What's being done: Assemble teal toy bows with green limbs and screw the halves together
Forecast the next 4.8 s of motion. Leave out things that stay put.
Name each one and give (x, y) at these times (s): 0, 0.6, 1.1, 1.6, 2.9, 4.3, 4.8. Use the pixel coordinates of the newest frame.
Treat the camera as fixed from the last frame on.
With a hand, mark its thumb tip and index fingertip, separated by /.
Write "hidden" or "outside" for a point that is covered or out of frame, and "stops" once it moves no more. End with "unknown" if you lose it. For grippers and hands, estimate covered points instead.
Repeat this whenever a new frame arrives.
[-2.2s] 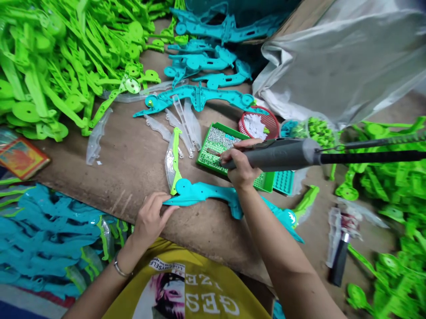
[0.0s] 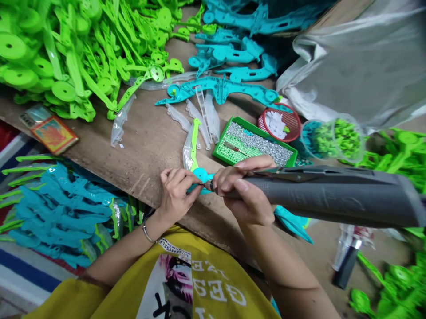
teal toy bow with green limbs: (233, 189) (234, 189) (235, 188) (255, 194) (260, 204) (249, 206) (246, 201)
gray electric screwdriver: (319, 195) (321, 198) (307, 192) (254, 167) (334, 194) stops
left hand: (200, 184)/(200, 184) (200, 185)/(199, 187) (199, 192)/(186, 178) (184, 191)/(183, 188) (183, 207)/(185, 202) (189, 267)/(185, 177) (200, 235)/(187, 180)
right hand: (239, 182)/(245, 171) (232, 184)/(240, 172) (228, 175)/(237, 165) (201, 175)/(207, 173) (215, 211)/(208, 208) stops

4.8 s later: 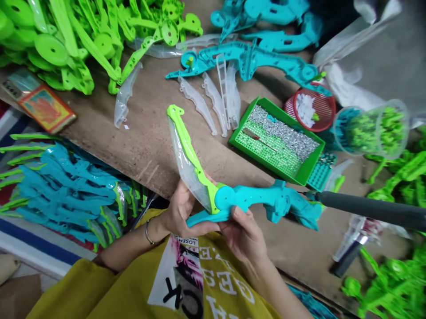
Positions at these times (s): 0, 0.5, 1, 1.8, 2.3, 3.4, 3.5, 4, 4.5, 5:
teal toy bow with green limbs: (276, 199) (271, 192) (243, 177) (282, 211) (264, 197) (252, 187) (253, 188) (275, 192) (270, 191) (268, 193)
left hand: (218, 232)/(204, 170) (201, 188)/(189, 153) (224, 184)/(211, 170) (303, 259)/(280, 244) (306, 252)/(279, 234) (227, 175)/(231, 166) (226, 177)/(232, 168) (265, 193)/(284, 180) (241, 188)/(255, 182) (237, 192)/(250, 187)
right hand: (233, 206)/(227, 201) (226, 196)/(216, 190) (303, 233)/(305, 231) (392, 240)/(346, 219) (354, 255)/(328, 238) (388, 192)/(362, 179) (371, 182)/(349, 169) (324, 109)/(313, 102) (311, 110)/(303, 105) (321, 105)/(313, 104)

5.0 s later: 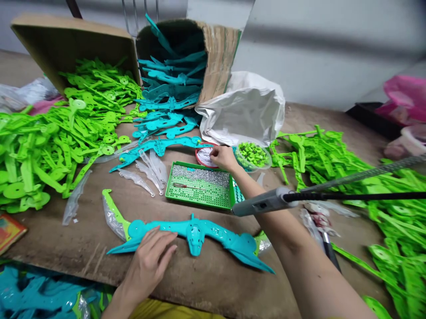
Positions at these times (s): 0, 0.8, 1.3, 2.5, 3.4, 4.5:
left hand: (171, 245)/(177, 236) (201, 256)/(208, 245) (216, 255)/(218, 256) (199, 255)/(196, 217) (201, 252)/(196, 217) (201, 252)/(198, 216)
right hand: (213, 157)/(209, 157) (239, 230)/(236, 234) (232, 246)/(233, 248) (231, 233)/(231, 237) (228, 234)/(228, 239) (237, 258)/(238, 241)

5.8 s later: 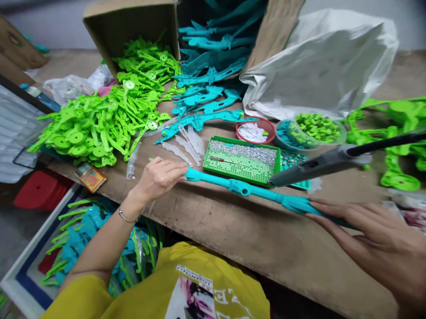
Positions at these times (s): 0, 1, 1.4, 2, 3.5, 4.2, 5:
teal toy bow with green limbs: (241, 188) (219, 194) (210, 199) (215, 203) (219, 204) (218, 201) (245, 214)
left hand: (186, 176)/(187, 170) (185, 186)/(190, 176) (266, 248)/(290, 221) (295, 246)/(289, 234) (371, 283)/(344, 268) (303, 252)/(320, 227) (193, 201)/(196, 186)
right hand: (312, 213)/(308, 206) (309, 244)/(311, 226) (288, 244)/(294, 234) (293, 248)/(295, 238) (376, 285)/(382, 274) (404, 285)/(402, 276) unknown

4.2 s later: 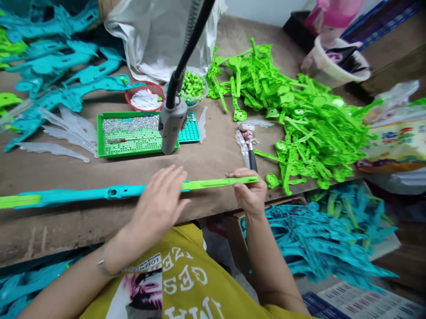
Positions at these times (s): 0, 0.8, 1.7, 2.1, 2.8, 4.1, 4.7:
teal toy bow with green limbs: (115, 192) (144, 190) (143, 193) (145, 194) (143, 185) (144, 188) (148, 181)
left hand: (186, 197)/(188, 173) (85, 209)/(82, 189) (60, 212)/(60, 189) (77, 211)/(78, 193) (78, 201)/(82, 182) (55, 209)/(46, 191) (59, 200)/(60, 188)

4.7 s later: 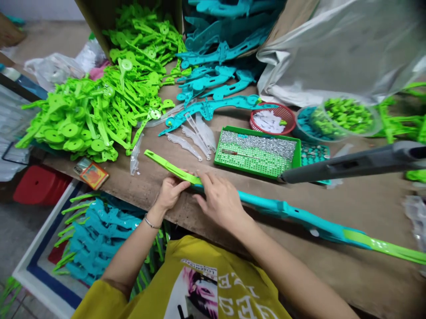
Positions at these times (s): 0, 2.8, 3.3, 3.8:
teal toy bow with green limbs: (280, 208) (131, 294) (129, 300) (132, 312)
left hand: (190, 182)/(186, 172) (135, 275)/(132, 260) (135, 284)/(132, 270) (137, 291)/(133, 280)

